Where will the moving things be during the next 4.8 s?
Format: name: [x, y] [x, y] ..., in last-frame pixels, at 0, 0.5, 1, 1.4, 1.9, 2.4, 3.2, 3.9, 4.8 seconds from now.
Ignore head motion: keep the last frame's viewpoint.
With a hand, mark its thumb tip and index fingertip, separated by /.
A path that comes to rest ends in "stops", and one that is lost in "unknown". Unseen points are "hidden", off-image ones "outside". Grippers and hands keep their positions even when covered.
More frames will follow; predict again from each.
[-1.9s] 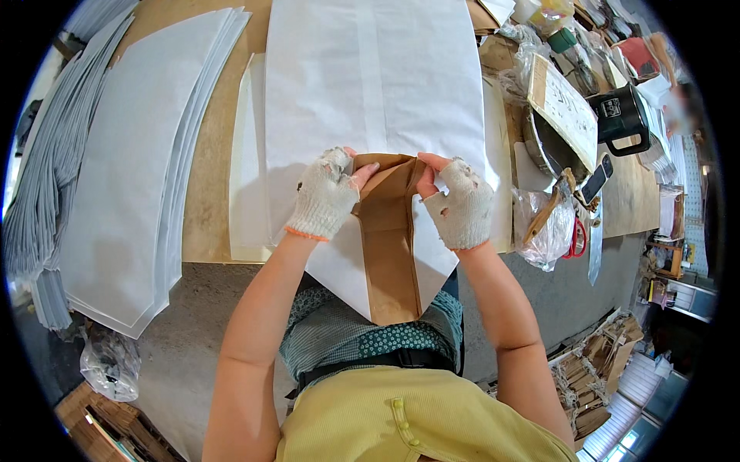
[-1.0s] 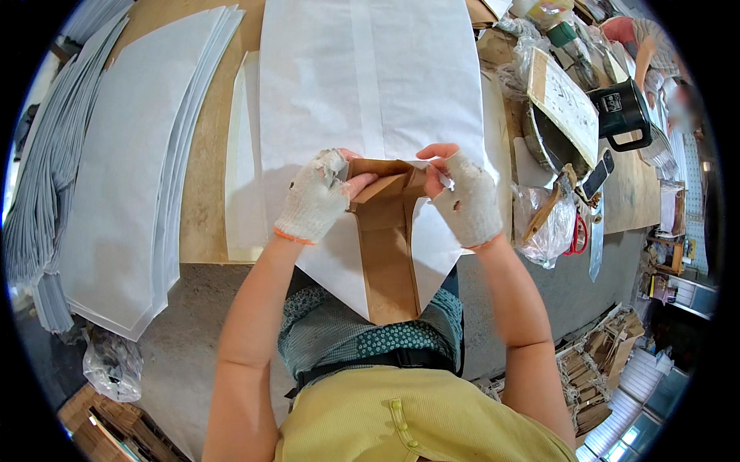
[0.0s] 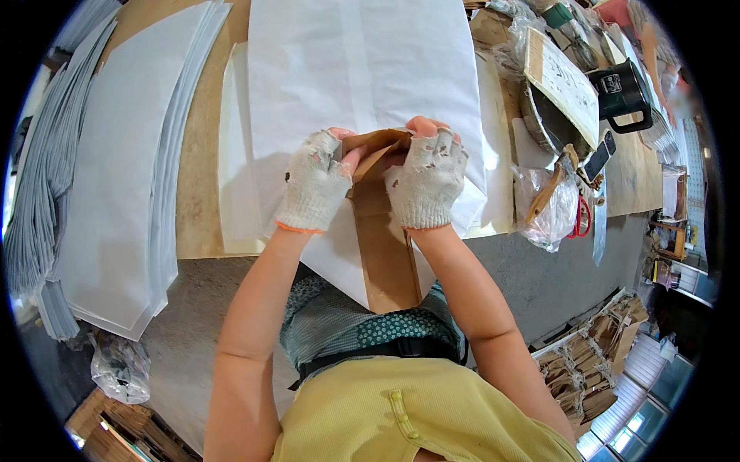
white paper sack with brown lining: [368, 113] [365, 116] [363, 122] [365, 125] [370, 134] [367, 139] [388, 88] [387, 89] [366, 124]
wooden-handled glue brush: [549, 186] [549, 186] [549, 186] [549, 186] [549, 186] [549, 186] [595, 150] [580, 157] [449, 198]
left hand: [358, 150]/[351, 141] [388, 164]/[389, 152] [389, 137]/[372, 140] [407, 171]/[407, 160] [321, 236]/[346, 191] [359, 238]/[349, 215] [318, 249]/[320, 212] [342, 248]/[359, 227] [375, 172]/[355, 167]
right hand: [400, 157]/[412, 128] [447, 159]/[435, 154] [422, 184]/[420, 174] [411, 228]/[409, 213] [463, 198]/[459, 182] [438, 205]/[445, 190] [591, 145]/[593, 147] [590, 150]/[586, 151] [442, 188]/[438, 189]

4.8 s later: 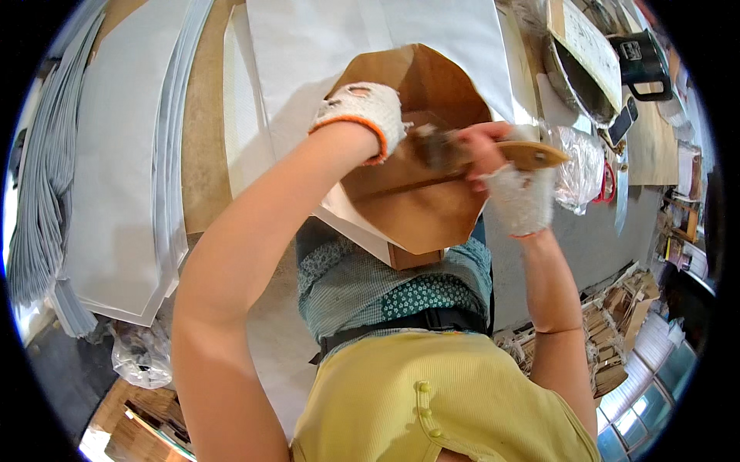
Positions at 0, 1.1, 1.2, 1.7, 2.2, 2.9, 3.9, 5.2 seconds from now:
white paper sack with brown lining: [382, 75] [372, 80] [373, 87] [385, 78] [388, 78] [368, 59] [362, 60] [367, 57]
wooden-handled glue brush: [480, 150] [429, 84] [428, 82] [448, 132] [458, 147] [439, 184] [426, 113] [381, 167]
left hand: [394, 126]/[372, 122] [345, 146]/[308, 105] [378, 163]/[323, 113] [365, 164]/[326, 120] [337, 211]/[335, 203] [364, 140]/[354, 125] [359, 123]/[351, 114] [347, 103]/[335, 45]
right hand: [471, 141]/[466, 141] [463, 83]/[442, 69] [457, 80]/[434, 67] [475, 121]/[444, 110] [466, 111]/[436, 125] [445, 227]/[429, 218] [449, 140]/[436, 127] [423, 193]/[397, 173]

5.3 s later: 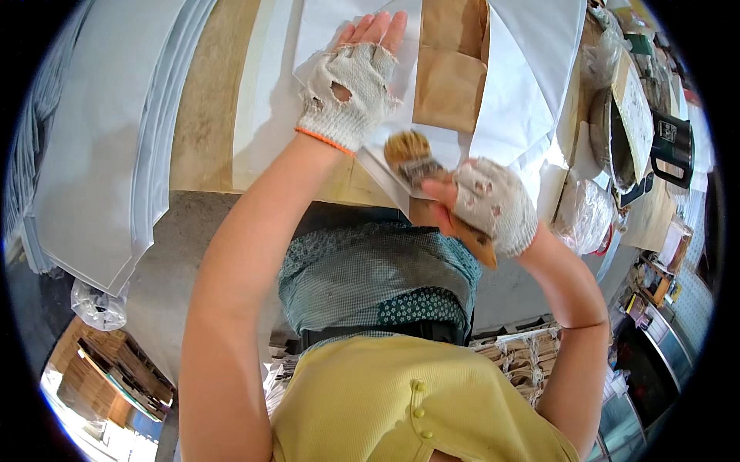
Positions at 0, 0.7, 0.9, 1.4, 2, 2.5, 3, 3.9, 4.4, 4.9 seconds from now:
white paper sack with brown lining: [434, 46] [439, 62] [444, 61] [440, 39] [426, 49] [426, 49] [440, 70] [438, 45] [429, 40] [434, 49]
wooden-handled glue brush: [437, 188] [502, 231] [477, 236] [444, 245] [438, 122] [570, 133] [598, 207] stops
left hand: [388, 82]/[404, 19] [375, 64]/[391, 31] [378, 64]/[395, 28] [373, 79]/[384, 30] [364, 137]/[365, 108] [360, 138]/[362, 95] [350, 107]/[347, 68] [358, 219]/[384, 197] [383, 157]/[372, 147] [402, 147]/[399, 118]
right hand: [448, 213]/[434, 192] [497, 221]/[499, 226] [483, 226]/[483, 234] [452, 243]/[450, 231] [443, 90]/[447, 102] [561, 153]/[571, 130] [515, 124]/[515, 101] [488, 220]/[476, 205] [470, 152]/[480, 152] [459, 153]/[475, 148]

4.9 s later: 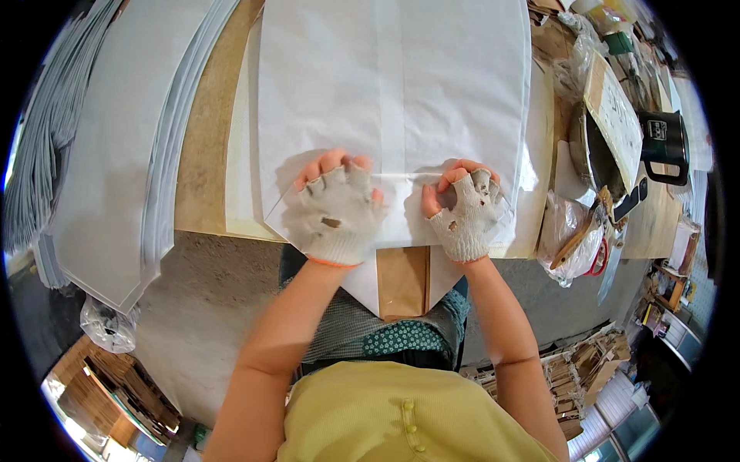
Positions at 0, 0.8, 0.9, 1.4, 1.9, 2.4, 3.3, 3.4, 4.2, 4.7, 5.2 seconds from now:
white paper sack with brown lining: [391, 98] [401, 101] [413, 102] [414, 83] [448, 41] [86, 118] [119, 136] stops
white paper sack with brown lining: [402, 281] [402, 281] [402, 281] [402, 281] [402, 281] [402, 281] [393, 124] [392, 126] [409, 125] [404, 123] [403, 110]
left hand: [375, 192]/[370, 165] [393, 247]/[396, 196] [388, 249]/[391, 196] [392, 246]/[397, 194] [382, 222]/[392, 167] [70, 234]/[68, 238] [395, 258]/[398, 192] [369, 259]/[368, 191] [369, 184]/[361, 143] stops
right hand: [433, 192]/[446, 186] [411, 227]/[415, 182] [415, 234]/[424, 187] [415, 225]/[441, 182] [512, 202]/[535, 177] [551, 177]/[556, 151] [425, 254]/[418, 186] [442, 249]/[445, 184] [386, 178]/[384, 169] stops

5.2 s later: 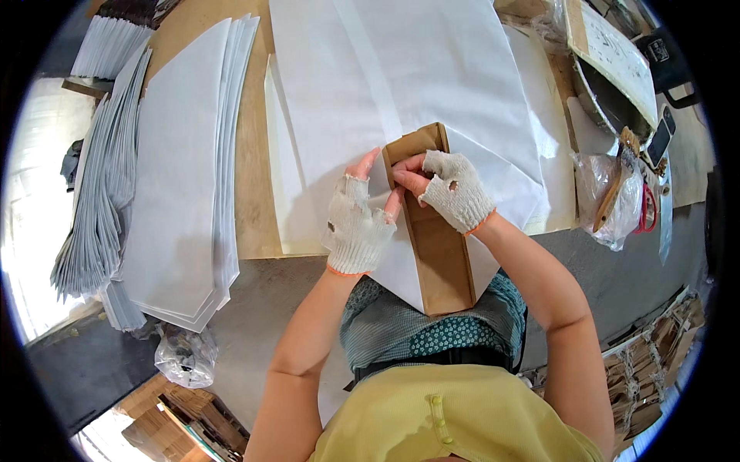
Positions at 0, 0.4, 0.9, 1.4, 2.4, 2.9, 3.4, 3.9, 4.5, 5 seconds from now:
white paper sack with brown lining: [399, 115] [396, 111] [383, 114] [364, 117] [369, 126] [375, 136] [395, 150] [393, 130] [396, 69] [426, 63]
left hand: [396, 192]/[376, 151] [398, 190]/[379, 150] [390, 160]/[391, 142] [408, 172]/[405, 153] [417, 135]/[412, 137] [436, 164]/[431, 144] [371, 248]/[392, 196] [401, 246]/[399, 229] [383, 245]/[369, 229] [366, 252]/[358, 229]
right hand: [402, 177]/[402, 176] [404, 179]/[403, 176] [417, 210]/[410, 194] [459, 160]/[445, 143] [450, 217]/[442, 204] [445, 225]/[438, 212] [519, 192]/[499, 163] [502, 199]/[508, 191] [498, 88]/[508, 89] [643, 127]/[654, 118]

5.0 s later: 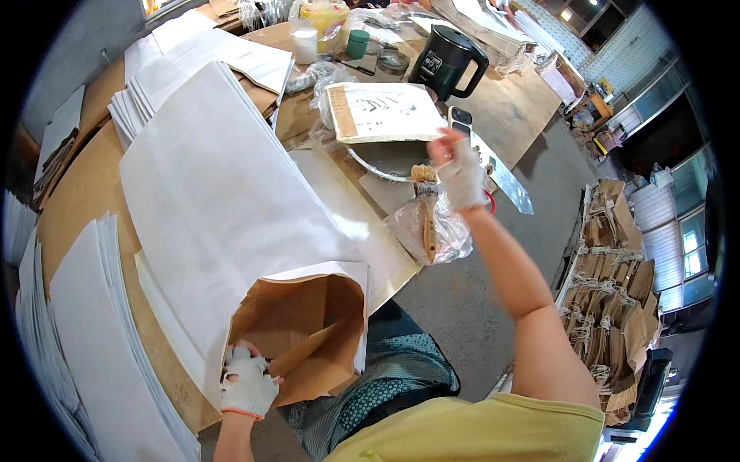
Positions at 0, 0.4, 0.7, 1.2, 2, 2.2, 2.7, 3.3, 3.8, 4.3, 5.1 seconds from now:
white paper sack with brown lining: [237, 231] [235, 227] [240, 228] [243, 228] [243, 250] [241, 253] [237, 236] [233, 260] [244, 281] [254, 268] [238, 285]
wooden-handled glue brush: [427, 214] [427, 214] [427, 214] [427, 214] [427, 214] [427, 214] [431, 145] [415, 157] [320, 291] [309, 325] [278, 259]
smartphone in a pink case: [460, 125] [459, 139] [481, 127] [470, 133] [467, 134] [460, 130] stops
left hand: [278, 384]/[260, 371] [278, 386]/[255, 367] [279, 386]/[256, 361] [278, 384]/[255, 368] [284, 380]/[269, 375] [282, 380]/[268, 374] [286, 372]/[276, 363] [298, 375]/[284, 357] [294, 354]/[253, 326] [275, 304]/[262, 305] [239, 321]/[212, 303]
right hand: [431, 151]/[439, 134] [445, 128]/[471, 118] [487, 112]/[492, 113] [481, 109]/[476, 111] [467, 132]/[481, 124] [452, 179]/[443, 163] [427, 146]/[428, 144] [420, 134]/[424, 147] [322, 293]/[316, 287] [308, 329]/[308, 323] [293, 242]/[281, 238]

